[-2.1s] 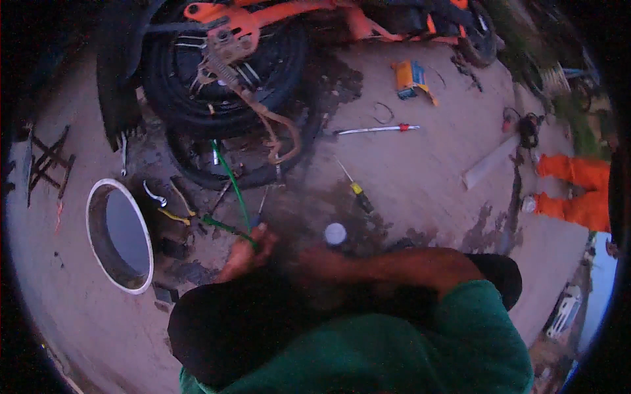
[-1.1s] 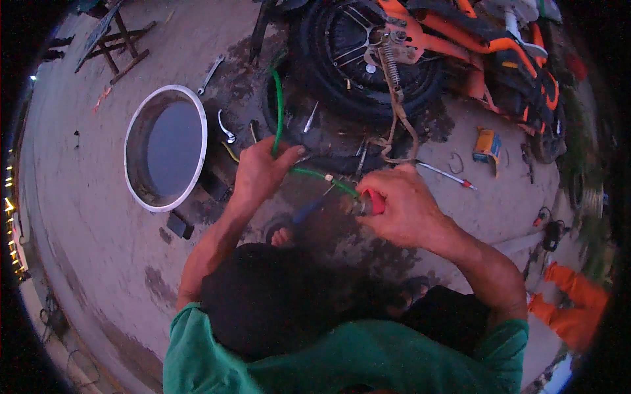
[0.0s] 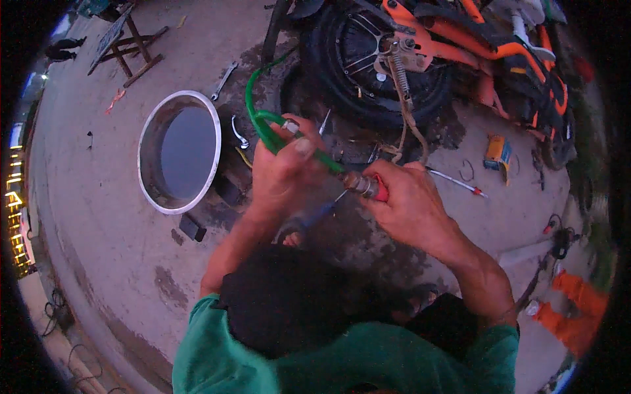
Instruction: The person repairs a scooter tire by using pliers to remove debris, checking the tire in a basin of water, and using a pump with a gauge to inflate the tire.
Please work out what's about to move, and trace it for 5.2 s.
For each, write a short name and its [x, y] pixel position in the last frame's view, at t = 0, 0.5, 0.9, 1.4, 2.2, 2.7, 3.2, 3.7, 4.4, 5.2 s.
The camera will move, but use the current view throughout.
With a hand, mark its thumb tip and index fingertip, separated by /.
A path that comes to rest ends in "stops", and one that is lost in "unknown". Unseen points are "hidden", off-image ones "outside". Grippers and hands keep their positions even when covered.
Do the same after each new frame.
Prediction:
green air hose: [258, 120] [242, 124] [245, 132] [249, 127] [257, 149] [257, 158] [259, 176] [263, 181] [263, 174] [264, 171]
red tire inflator with gauge and black hose: [379, 189] [375, 186] [371, 184] [368, 181] [370, 182] [381, 188] [371, 216] [377, 208] [389, 208] [392, 209]
left hand: [303, 140]/[307, 137] [295, 142]/[301, 139] [315, 149]/[309, 140] [318, 144]/[315, 137] [329, 160]/[321, 152] [284, 166]/[289, 156] [281, 192]/[269, 195] [288, 196]/[277, 198] [291, 188]/[281, 191] [290, 185]/[280, 188]
right hand: [365, 199]/[372, 183] [362, 194]/[369, 181] [361, 193]/[367, 182] [357, 188]/[364, 175] [367, 185]/[366, 174] [371, 192]/[381, 181] [349, 223]/[356, 212] [306, 213]/[301, 202] [335, 218]/[332, 208] [338, 215]/[338, 205]

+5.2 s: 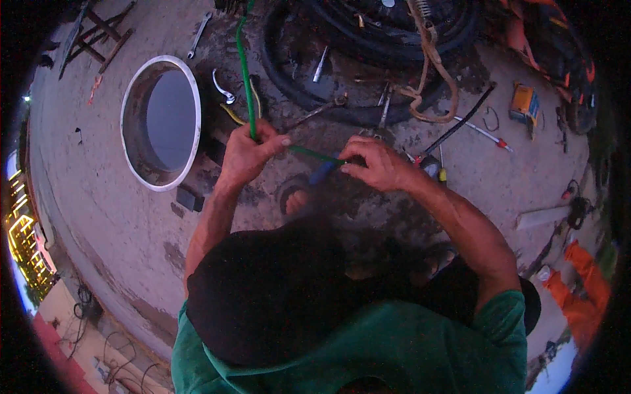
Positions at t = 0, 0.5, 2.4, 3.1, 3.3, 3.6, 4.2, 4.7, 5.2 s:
green air hose: [252, 128] [257, 123] [258, 120] [252, 117] [251, 116] [251, 116] [248, 116] [279, 128] [300, 117]
red tire inflator with gauge and black hose: [410, 164] [411, 163] [415, 164] [418, 166] [420, 170] [414, 167] [413, 166] [406, 161] [396, 166]
left hand: [285, 140]/[274, 145] [290, 137]/[278, 143] [294, 131]/[283, 135] [286, 129]/[276, 134] [284, 127]/[274, 132] [285, 127]/[273, 133] [280, 125]/[272, 132] [306, 140]/[304, 141] [336, 135]/[329, 135]
right hand: [346, 171]/[345, 159] [347, 173]/[344, 161] [349, 172]/[351, 160] [346, 172]/[347, 162] [346, 168]/[349, 157] [342, 176]/[344, 165] [343, 170]/[343, 160] [348, 148]/[339, 127] [339, 151]/[339, 115]

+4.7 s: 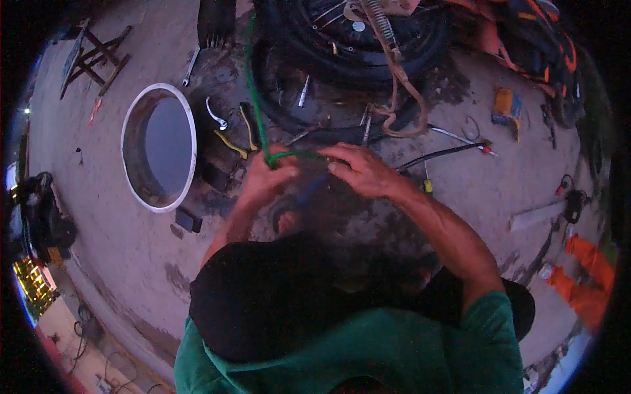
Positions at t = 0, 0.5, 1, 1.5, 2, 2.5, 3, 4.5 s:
green air hose: [266, 153] [285, 141] [277, 137] [268, 139] [265, 141] [283, 156] [273, 146] [238, 162]
red tire inflator with gauge and black hose: [386, 175] [377, 181] [379, 196] [360, 179] [365, 176] [384, 207] [357, 180] [380, 179]
left hand: [291, 163]/[290, 163] [319, 156]/[313, 157] [315, 157]/[313, 150] [310, 153]/[307, 149] [309, 156]/[302, 147] [318, 180]/[318, 167] [316, 163]/[308, 156] [272, 179]/[270, 177]
right hand: [330, 168]/[322, 149] [323, 171]/[321, 137] [322, 181]/[329, 184] [316, 170]/[327, 156] [321, 176]/[330, 167] [331, 198]/[339, 199] [322, 173]/[332, 160] [329, 207]/[327, 190]

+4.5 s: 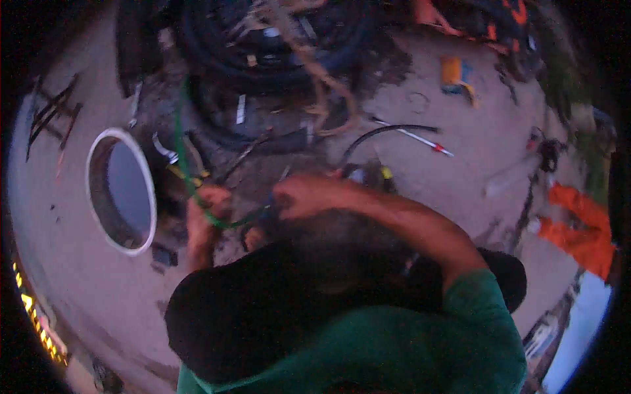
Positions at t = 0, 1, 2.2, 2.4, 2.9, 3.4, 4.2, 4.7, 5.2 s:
green air hose: [192, 192] [205, 188] [219, 168] [206, 174] [206, 141] [233, 63] [237, 65] [236, 68] [238, 73]
red tire inflator with gauge and black hose: [335, 177] [308, 212] [257, 190] [264, 192] [267, 183] [261, 164] stops
left hand: [226, 202]/[226, 199] [218, 214]/[221, 201] [220, 224]/[228, 201] [222, 229]/[232, 195] [235, 175]/[233, 121] [252, 110]/[250, 53] [251, 105]/[251, 56] [251, 104]/[252, 57] [254, 106]/[256, 64]
right hand: [289, 216]/[284, 199] [410, 112]/[403, 111] [260, 99]/[251, 106] [247, 134]/[252, 116] [260, 84]/[275, 87] [269, 84]/[283, 92] [257, 80]/[270, 90] [263, 84]/[282, 84] [264, 83]/[281, 84]

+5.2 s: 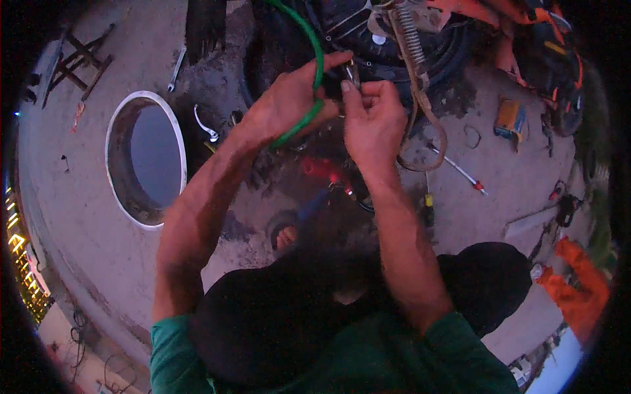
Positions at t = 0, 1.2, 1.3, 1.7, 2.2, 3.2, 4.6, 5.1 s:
green air hose: [319, 67] [256, 105] [255, 111] [236, 128] [181, 169] [251, 161] [265, 162] [267, 160]
red tire inflator with gauge and black hose: [323, 170] [296, 177] [294, 180] [292, 193] [296, 200] [301, 222] stops
left hand: [331, 109]/[339, 63] [290, 128]/[292, 91] [286, 134]/[290, 99] [268, 153]/[270, 124] [216, 164]/[216, 136] [229, 155]/[240, 148] [224, 158]/[236, 154] [224, 157]/[235, 153]
right hand: [346, 87]/[362, 92] [288, 196]/[290, 171] [284, 196]/[289, 173] [282, 199]/[289, 183] [291, 203]/[297, 193] [295, 226]/[304, 218] stops

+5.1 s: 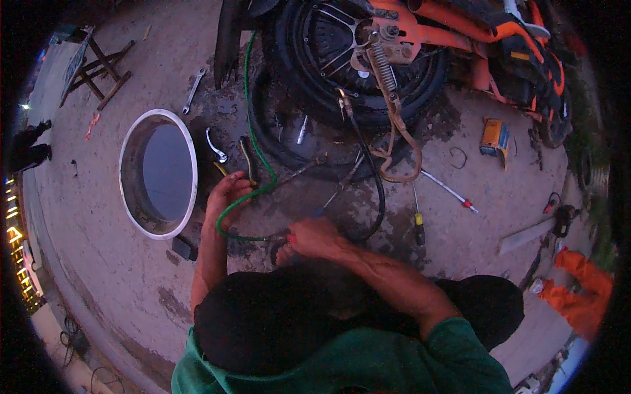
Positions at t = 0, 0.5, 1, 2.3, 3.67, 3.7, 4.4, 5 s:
green air hose: [269, 181] [270, 180] [271, 180] [293, 183] stops
left hand: [231, 177]/[241, 174] [231, 176]/[241, 174] [231, 174]/[241, 172] [263, 57]/[293, 40] [271, 59]/[298, 45] [272, 59]/[300, 44] [276, 62]/[305, 47] [270, 59]/[298, 48]

